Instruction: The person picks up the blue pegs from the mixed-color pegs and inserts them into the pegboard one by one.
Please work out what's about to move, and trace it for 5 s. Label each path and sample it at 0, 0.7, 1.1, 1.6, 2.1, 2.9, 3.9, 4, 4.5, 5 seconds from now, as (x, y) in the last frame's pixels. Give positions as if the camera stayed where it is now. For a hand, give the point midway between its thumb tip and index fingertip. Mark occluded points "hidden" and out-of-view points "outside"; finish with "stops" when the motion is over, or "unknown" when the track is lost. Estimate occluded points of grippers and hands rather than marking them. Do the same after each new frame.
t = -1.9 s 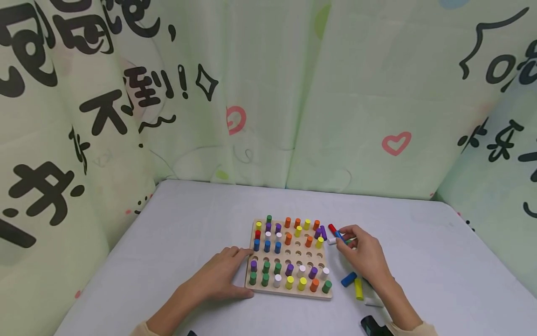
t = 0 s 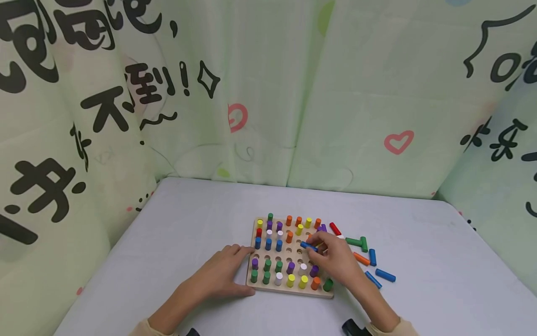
blue wooden peg: (309, 247) (296, 248) (293, 247) stops
right hand: (313, 246) (300, 247) (299, 243) (300, 243) (309, 244) (332, 251) (350, 266) (350, 266) (350, 269) (349, 271)

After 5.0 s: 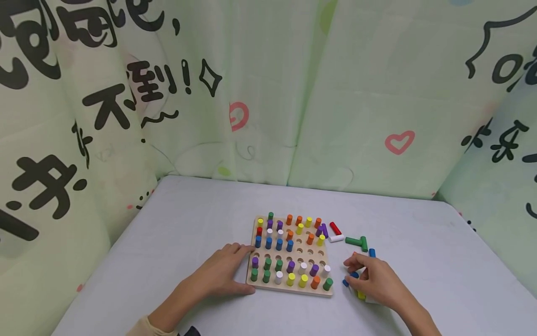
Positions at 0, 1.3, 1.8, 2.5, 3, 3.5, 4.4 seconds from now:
blue wooden peg: (350, 279) (349, 275) (346, 271) (341, 263) (331, 257) (320, 253) (306, 249)
right hand: (349, 271) (350, 271) (349, 270) (346, 264) (337, 258) (325, 253) (313, 246)

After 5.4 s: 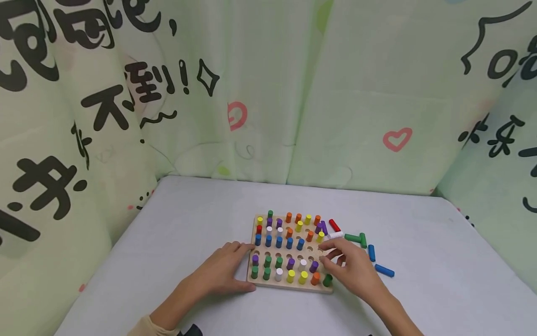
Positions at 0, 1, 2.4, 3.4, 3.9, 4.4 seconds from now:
blue wooden peg: (372, 274) (372, 274) (371, 277) (371, 275) (361, 270) (348, 265)
right hand: (326, 251) (379, 273) (375, 280) (378, 276) (369, 272) (356, 267)

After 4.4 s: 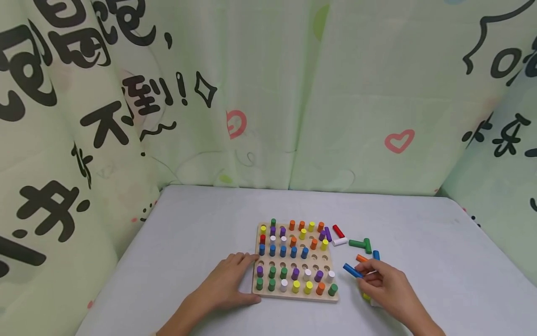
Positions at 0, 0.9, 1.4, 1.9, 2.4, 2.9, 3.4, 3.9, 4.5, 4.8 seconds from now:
blue wooden peg: (353, 272) (332, 261) (325, 258) (320, 256) (316, 254) stops
right hand: (361, 274) (340, 262) (335, 258) (330, 254) (326, 252) (329, 256) (343, 259) (363, 264) (386, 266) (392, 268)

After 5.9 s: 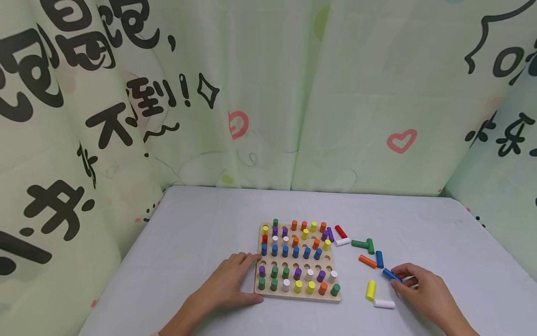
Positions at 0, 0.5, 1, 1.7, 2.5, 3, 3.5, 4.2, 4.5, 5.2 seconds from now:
blue wooden peg: (391, 275) (382, 271) (363, 265) (339, 260) (333, 257) (328, 254) stops
right hand: (395, 274) (386, 268) (367, 264) (344, 259) (339, 254) (339, 251) (346, 255) (368, 259) (377, 260) (384, 255)

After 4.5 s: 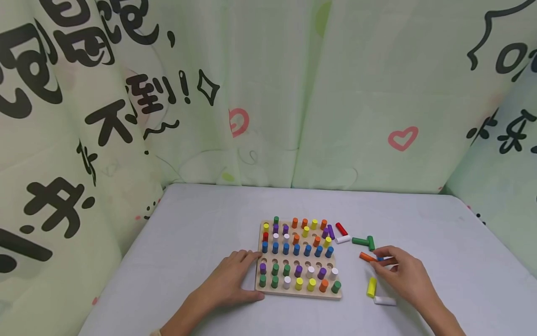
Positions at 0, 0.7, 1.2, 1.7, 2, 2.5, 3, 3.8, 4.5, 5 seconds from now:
blue wooden peg: (379, 257) (379, 254) (380, 256) (382, 257) (382, 256) (374, 257) (360, 256) (336, 255) (322, 255) (311, 252)
right hand: (377, 257) (385, 253) (385, 255) (387, 255) (387, 254) (379, 254) (366, 256) (344, 257) (327, 255) (317, 253)

